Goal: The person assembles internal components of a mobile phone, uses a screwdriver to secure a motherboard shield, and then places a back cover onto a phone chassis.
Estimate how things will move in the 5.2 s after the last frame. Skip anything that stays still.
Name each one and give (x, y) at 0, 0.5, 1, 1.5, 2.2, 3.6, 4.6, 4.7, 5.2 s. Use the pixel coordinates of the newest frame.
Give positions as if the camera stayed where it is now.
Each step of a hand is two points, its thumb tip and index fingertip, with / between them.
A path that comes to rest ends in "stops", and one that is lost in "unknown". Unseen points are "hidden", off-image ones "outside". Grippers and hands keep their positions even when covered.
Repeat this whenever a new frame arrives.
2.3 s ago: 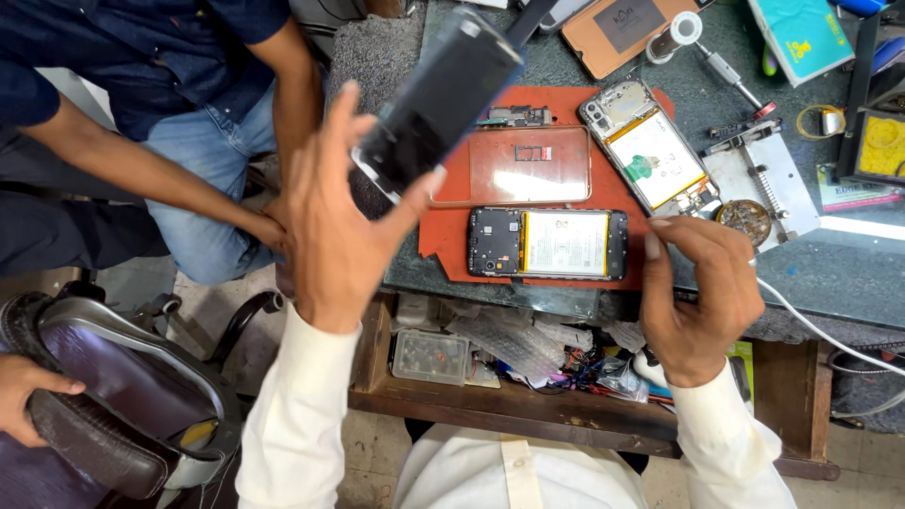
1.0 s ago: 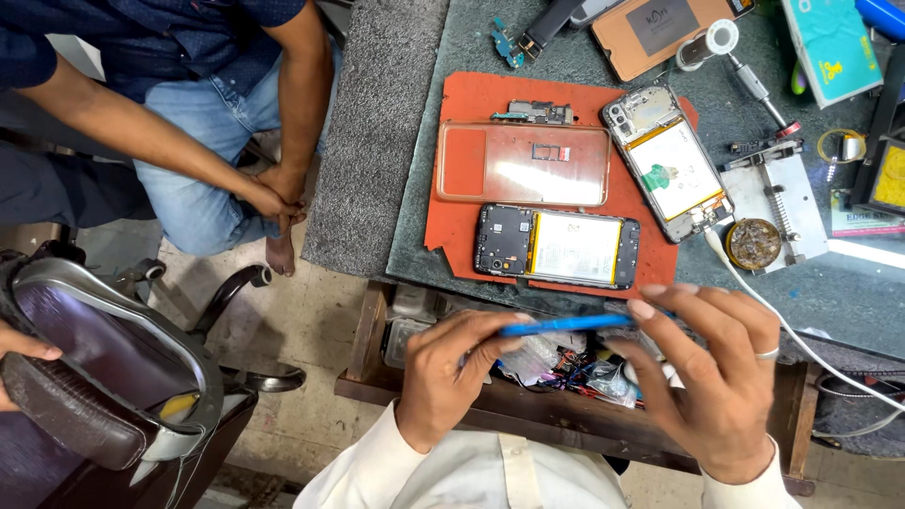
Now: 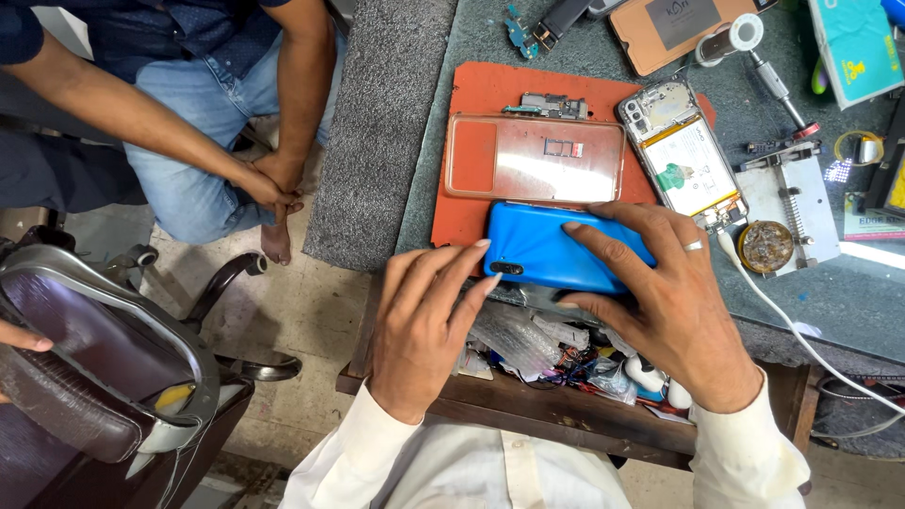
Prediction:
blue phone back cover: (568, 249) (568, 244) (566, 243) (566, 246) (569, 250) (582, 224) (599, 330) (599, 329) (588, 336)
black smartphone chassis: hidden hidden hidden hidden hidden (583, 249) (595, 339) (594, 338) (582, 342)
left hand: (488, 285)/(481, 240) (495, 274)/(496, 217) (493, 268)/(496, 196) (497, 273)/(495, 202) (496, 285)/(492, 203) (522, 262)/(510, 237) (595, 357)/(595, 318) (595, 357)/(595, 321) (578, 343)/(586, 329)
right hand: (569, 307)/(573, 225) (573, 299)/(569, 226) (577, 299)/(557, 239) (582, 296)/(548, 242) (575, 300)/(563, 241) (637, 241)/(627, 216) (622, 343)/(621, 313) (618, 343)/(620, 313) (605, 350)/(605, 328)

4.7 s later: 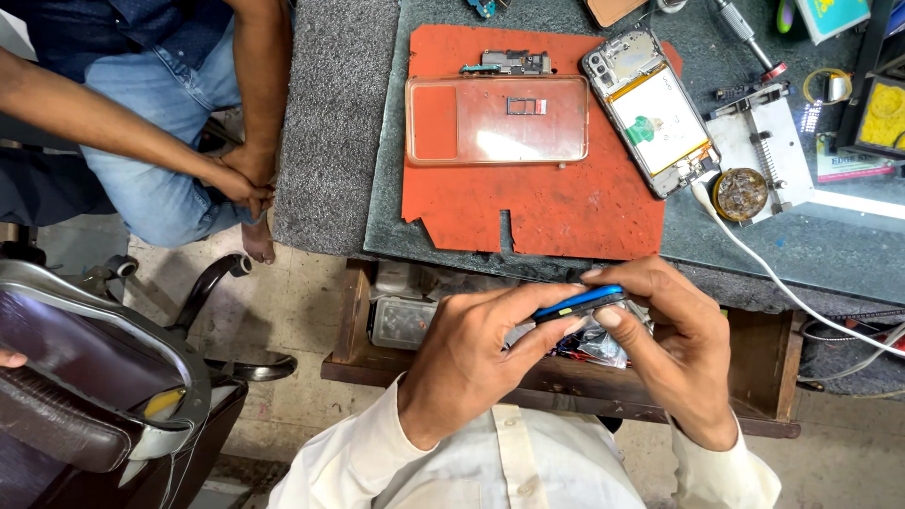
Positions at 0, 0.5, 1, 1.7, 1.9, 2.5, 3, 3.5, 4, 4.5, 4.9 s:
blue phone back cover: (578, 298) (569, 306) (569, 271) (569, 303) (569, 301) (511, 282) (527, 254) (616, 255) (597, 307) (601, 268) (585, 253)
black smartphone chassis: (580, 308) (569, 313) (561, 302) (552, 319) (552, 318) (498, 293) (510, 273) (584, 285) (596, 314) (600, 276) hidden
left hand: (573, 327)/(573, 290) (557, 314)/(565, 299) (518, 277)/(525, 263) (524, 293)/(514, 270) (517, 292)/(510, 243) (515, 304)/(509, 273) (549, 293)/(542, 243) (549, 310)/(554, 286) (527, 309)/(577, 272) (550, 277)/(581, 235) (548, 262)/(568, 226)
right hand: (600, 312)/(600, 281) (587, 320)/(587, 297) (605, 320)/(604, 273) (602, 342)/(606, 311) (604, 341)/(609, 311) (576, 342)/(586, 306) (590, 325)/(595, 299) (597, 307)/(616, 264) (606, 330)/(615, 296) (612, 287)/(623, 255) (612, 263)/(609, 240)

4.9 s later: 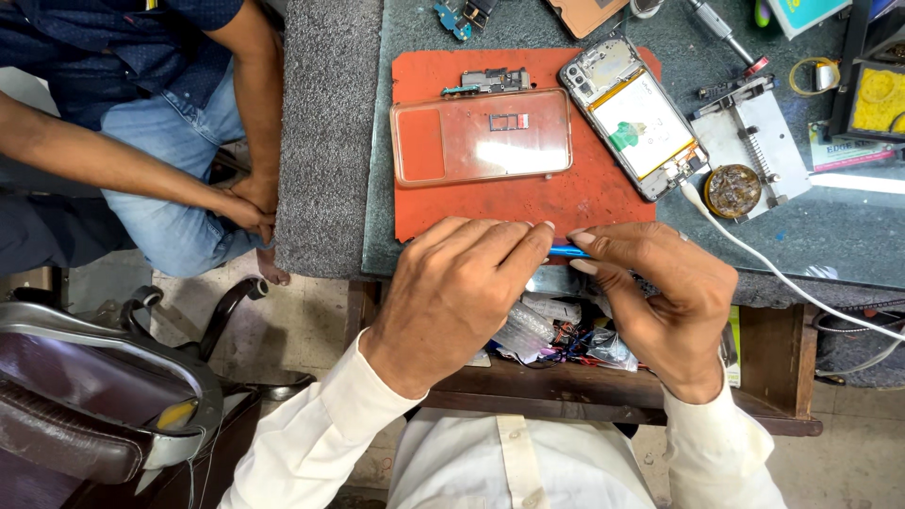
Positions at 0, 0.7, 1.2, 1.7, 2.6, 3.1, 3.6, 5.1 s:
blue phone back cover: (563, 250) (546, 244) (520, 241) (520, 243) (529, 281) (495, 248) (499, 240) (537, 213)
black smartphone chassis: hidden hidden hidden hidden (523, 314) (483, 320) (482, 285) hidden
left hand: (525, 262)/(541, 226) (506, 255)/(534, 235) (472, 244)/(485, 221) (448, 244)/(461, 214) (521, 345)/(516, 293) (478, 313)/(492, 290) (476, 297)/(470, 269) (499, 230)/(522, 188)
right hand: (594, 258)/(587, 236) (571, 249)/(556, 234) (567, 247)/(561, 238) (566, 253)/(558, 234) (546, 301)/(529, 273) (536, 110)/(532, 96) (525, 120)/(533, 104) (575, 220)/(560, 191)

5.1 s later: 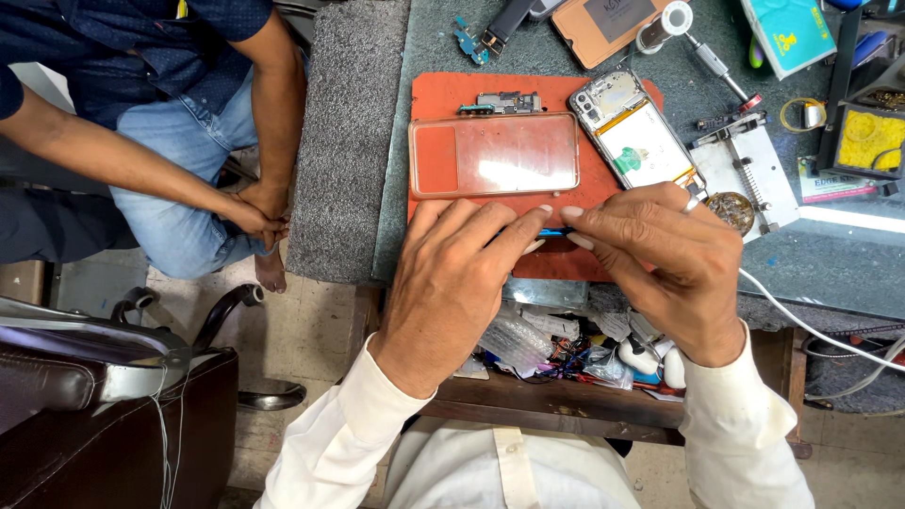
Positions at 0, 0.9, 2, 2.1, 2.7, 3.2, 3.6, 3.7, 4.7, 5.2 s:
blue phone back cover: (552, 232) (560, 248) (778, 131) (785, 133) hidden hidden hidden hidden (509, 203) (426, 192)
black smartphone chassis: hidden hidden (722, 224) (726, 225) (699, 221) (519, 236) (509, 233) (509, 232) (505, 238) (410, 217)
clear phone case: (493, 156) (493, 156) (530, 160) (537, 127) (520, 232) (507, 238) (505, 233) (505, 231) (517, 191) (538, 202)
left hand: (514, 246)/(539, 207) (510, 259)/(533, 228) (475, 174)/(465, 165) (462, 159)/(453, 155) (466, 267)/(478, 246) (426, 221)/(423, 181) (436, 226)/(421, 174) (442, 228)/(425, 170) (465, 244)/(452, 162) (448, 240)/(450, 198)
right hand: (587, 240)/(575, 211) (566, 260)/(580, 220) (674, 276)/(677, 252) (678, 277)/(682, 247) (692, 275)/(711, 215) (558, 250)/(563, 203) (522, 264)/(560, 184) (525, 266)/(559, 198) (524, 280)/(564, 238) (501, 257)/(469, 255)

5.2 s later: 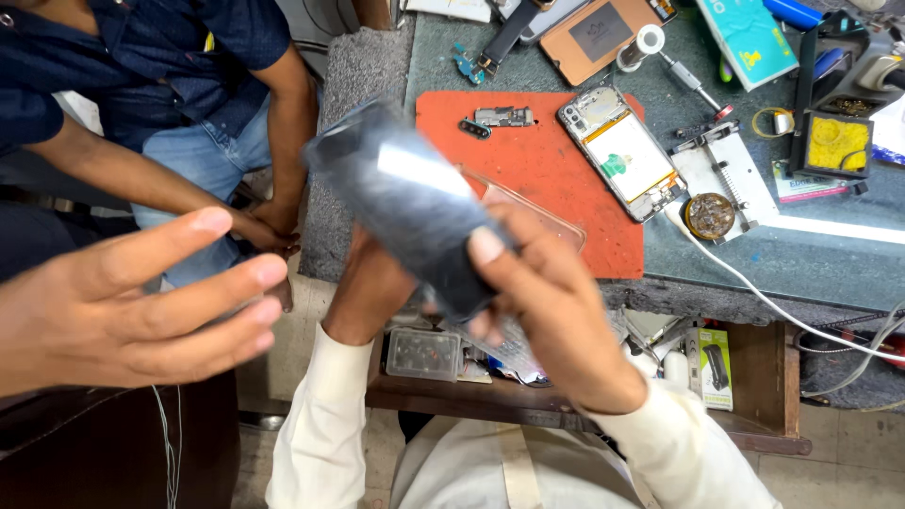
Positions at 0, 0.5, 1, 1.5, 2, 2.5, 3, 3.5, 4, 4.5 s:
blue phone back cover: (421, 192) (285, 160) outside outside outside hidden hidden hidden hidden hidden
black smartphone chassis: (407, 209) (269, 215) (575, 11) (575, 11) (575, 11) hidden hidden hidden hidden hidden
clear phone case: (526, 215) (509, 221) (523, 221) (684, 100) outside stops
grey-blue smartphone: hidden hidden hidden hidden hidden outside outside outside outside (827, 398)
left hand: (443, 246)/(445, 209) (444, 251)/(449, 220) (473, 244)/(463, 234) (507, 229)/(499, 200) (523, 227)/(522, 212) (530, 228)/(534, 210) (531, 229)/(535, 212) (534, 229)/(538, 214) (538, 228)/(543, 212) (606, 336)/(629, 300)
right hand: (486, 242)/(460, 247) (387, 279)/(356, 255) (557, 294)/(548, 241) (811, 171)/(835, 152) outside outside outside outside unknown

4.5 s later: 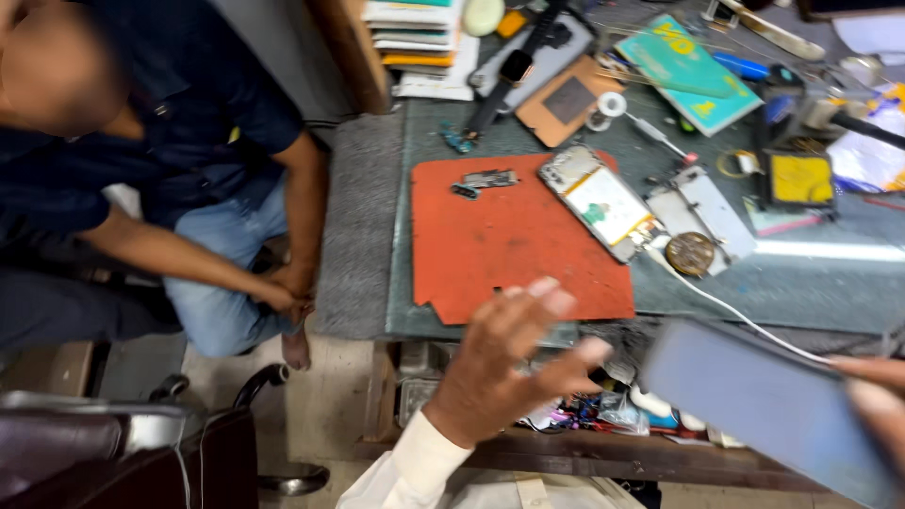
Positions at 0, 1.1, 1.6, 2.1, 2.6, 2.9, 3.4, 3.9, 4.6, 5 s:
grey-blue smartphone: (764, 410) (341, 229) (253, 207) hidden hidden hidden hidden hidden hidden hidden
left hand: (579, 372)/(587, 337) (348, 277)/(375, 257) (272, 273)/(296, 242) (464, 244)/(457, 231) (477, 227)/(471, 228) (392, 256)/(395, 249) (267, 410)/(264, 380) (304, 328)/(286, 292) (476, 293)/(478, 263) (471, 284)/(476, 256)
right hand: (808, 378)/(784, 350) (571, 310)/(549, 309) (567, 312)/(548, 309) (572, 316)/(554, 313) (565, 317)/(552, 314) (567, 317)/(554, 315) (578, 321)/(558, 317) (634, 377)/(613, 368) (650, 281)/(667, 248) (581, 239)/(623, 169)

